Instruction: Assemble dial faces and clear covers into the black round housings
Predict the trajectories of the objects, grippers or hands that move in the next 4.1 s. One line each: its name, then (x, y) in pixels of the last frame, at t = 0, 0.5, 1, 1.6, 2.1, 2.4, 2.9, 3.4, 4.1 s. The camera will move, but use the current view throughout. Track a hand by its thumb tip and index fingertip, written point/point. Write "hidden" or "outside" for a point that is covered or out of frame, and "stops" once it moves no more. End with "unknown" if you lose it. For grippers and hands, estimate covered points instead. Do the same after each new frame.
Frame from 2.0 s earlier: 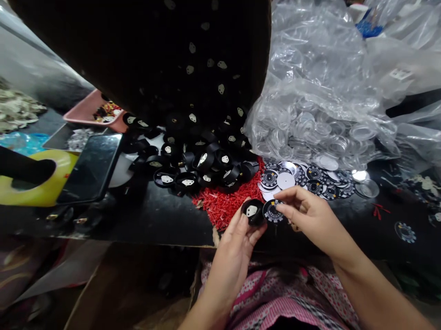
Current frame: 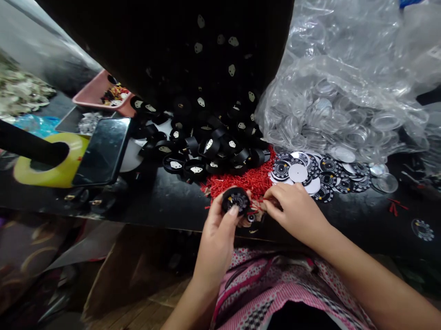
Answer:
black round housing: (236, 202) (244, 204) (261, 200) (265, 206) (264, 204) (266, 205) (263, 196) (263, 198) (271, 205)
black printed dial face: (236, 202) (245, 205) (264, 201) (268, 208) (265, 204) (266, 205) (263, 196) (263, 198) (272, 205)
left hand: (238, 202)/(236, 191) (244, 203)/(244, 190) (264, 207)/(261, 195) (266, 211)/(265, 199) (261, 207)/(261, 195) (263, 208)/(263, 199) (255, 192)/(263, 187) (255, 190)/(264, 187) (274, 202)/(271, 185)
right hand: (264, 201)/(265, 203) (270, 205)/(272, 211) (271, 206)/(272, 213) (273, 213)/(280, 225) (276, 202)/(275, 211) (275, 206)/(274, 213) (295, 150)/(298, 141) (301, 148)/(296, 142) (277, 197)/(267, 192)

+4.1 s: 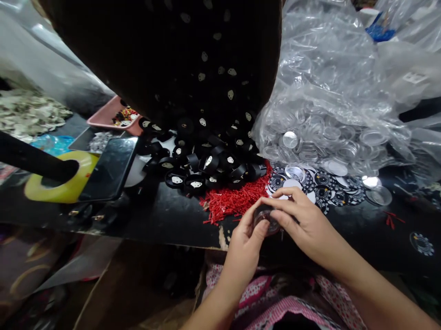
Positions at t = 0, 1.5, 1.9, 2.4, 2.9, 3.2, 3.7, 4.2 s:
black round housing: (195, 185) (195, 185) (178, 190) (250, 222) (255, 227) (260, 226) (254, 222) (255, 217)
white-backed dial face: hidden hidden hidden hidden hidden (282, 212) (306, 199) hidden
black printed dial face: hidden hidden hidden hidden hidden hidden (320, 180) (285, 213)
left hand: (269, 217)/(266, 200) (187, 229)/(179, 209) (196, 199)/(178, 179) (242, 223)/(247, 213) (242, 220)/(251, 211) (242, 216)/(256, 208) (241, 215)/(253, 206) (245, 215)/(253, 204)
right hand: (271, 212)/(262, 207) (250, 228)/(253, 240) (257, 227)/(254, 234) (282, 200)/(281, 189) (308, 183)/(297, 178) (290, 201)/(285, 194) (314, 185)/(315, 183) (284, 207)/(281, 203)

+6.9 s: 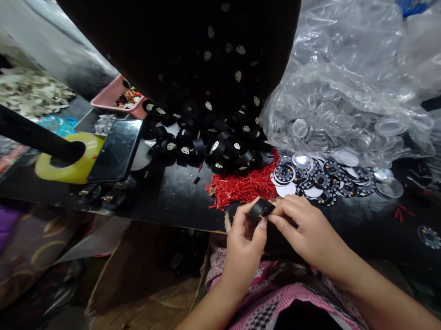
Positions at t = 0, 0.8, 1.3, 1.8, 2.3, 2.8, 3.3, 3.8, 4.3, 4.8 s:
black round housing: (260, 210) (261, 209) (269, 211) (267, 204) (274, 217) hidden hidden hidden hidden hidden
black printed dial face: (265, 213) (263, 210) (271, 211) (268, 203) hidden hidden hidden hidden hidden hidden
clear round cover: hidden hidden hidden (268, 200) (275, 214) hidden hidden hidden hidden hidden
black round housing: hidden hidden hidden hidden hidden hidden (192, 153) (266, 223) (255, 210) (269, 205)
black printed dial face: hidden hidden hidden hidden hidden hidden hidden (294, 174) (289, 197) (273, 208)
left hand: (264, 216)/(262, 204) (259, 210)/(262, 199) (262, 206)/(263, 195) (264, 196)/(272, 191) (278, 227)/(277, 204) (208, 181)/(200, 163) (210, 156)/(191, 135) (256, 209)/(267, 203) (247, 196)/(250, 193) (260, 200)/(265, 187)
right hand: (272, 215)/(276, 227) (271, 209)/(270, 217) (300, 161)/(304, 155) (277, 209)/(267, 198) (274, 193)/(277, 215) (250, 219)/(249, 230) (274, 193)/(271, 191) (296, 178)/(291, 172) (294, 196)/(290, 190) (281, 202)/(273, 196)

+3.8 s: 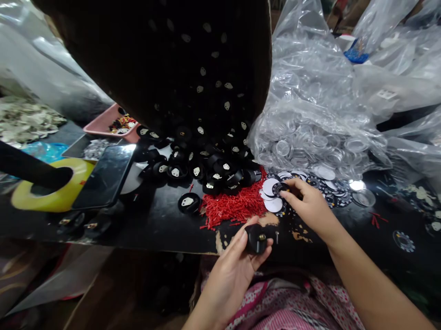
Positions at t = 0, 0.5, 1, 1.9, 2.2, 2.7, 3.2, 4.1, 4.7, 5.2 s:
black round housing: (256, 239) (244, 228) (258, 221) (235, 250) (230, 241) (229, 226) (250, 220) (253, 230) (253, 219) (263, 224)
black printed dial face: (280, 190) (276, 212) (261, 224) (237, 252) (231, 241) (231, 227) (253, 222) (254, 221) (255, 220) (265, 224)
small red needle: hidden hidden hidden hidden hidden (252, 224) (256, 225) hidden hidden (265, 225)
left hand: (246, 227)/(256, 219) (236, 214)/(240, 211) (249, 217)/(254, 203) (241, 253)/(240, 238) (231, 239)/(231, 228) (233, 227)/(226, 209) (254, 227)/(252, 215) (255, 235)/(253, 220) (251, 223)/(255, 212) (256, 223)/(257, 213)
right hand: (282, 193)/(278, 188) (281, 211)/(276, 205) (268, 217)/(261, 212) (259, 227)/(255, 227) (255, 219)/(256, 220) (257, 226)/(259, 231) (261, 224)/(264, 234) (261, 231)/(272, 247) (264, 222)/(263, 229) (295, 165)/(293, 165)

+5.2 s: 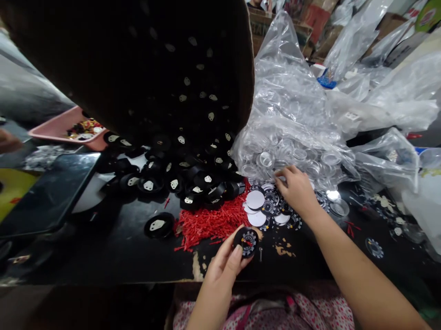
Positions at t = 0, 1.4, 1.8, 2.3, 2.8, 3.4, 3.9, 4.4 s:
black round housing: (159, 225) (159, 225) (160, 238) (224, 231) (234, 234) (244, 243) (213, 268) (199, 257)
black printed dial face: hidden hidden hidden (243, 231) (241, 238) (247, 245) (214, 271) (200, 258)
left hand: (238, 243)/(240, 230) (133, 272)/(132, 253) (163, 236)/(155, 232) (211, 228)/(226, 219) (231, 236)/(232, 222) (243, 245)/(246, 228) (217, 274)/(215, 253) (192, 261)/(198, 246)
right hand: (278, 178)/(276, 177) (226, 260)/(230, 271) (256, 206)/(256, 195) (248, 236)/(239, 230) (248, 229)/(241, 228) (250, 233)/(255, 236) (235, 257)/(229, 256) (221, 247)/(225, 251)

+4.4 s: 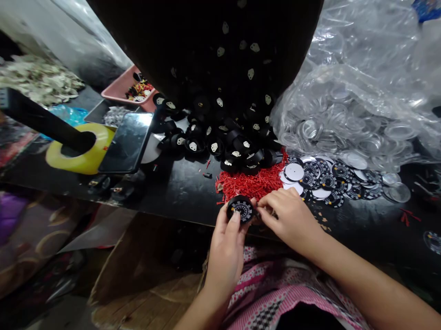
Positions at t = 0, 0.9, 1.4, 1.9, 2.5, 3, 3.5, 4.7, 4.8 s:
black round housing: (240, 210) (266, 205) (266, 212) (266, 205) (274, 207) (273, 201) (278, 219) hidden hidden
black printed dial face: (241, 211) (269, 208) (269, 206) (268, 205) (277, 207) (274, 200) hidden hidden hidden
clear round cover: hidden hidden hidden hidden hidden (274, 199) (280, 215) hidden hidden
left hand: (236, 211)/(239, 202) (271, 210)/(266, 200) (269, 215)/(266, 203) (264, 207)/(265, 196) (267, 205)/(269, 194) (272, 195)/(276, 190) (283, 226)/(282, 207) (268, 219)/(259, 189) (271, 216)/(260, 191)
right hand: (257, 207)/(260, 211) (277, 209)/(279, 219) (278, 214)/(282, 228) (278, 206)/(276, 214) (318, 147)/(314, 143) (285, 206)/(274, 195) (280, 193)/(283, 213) (269, 210)/(272, 211) (271, 214)/(272, 215)

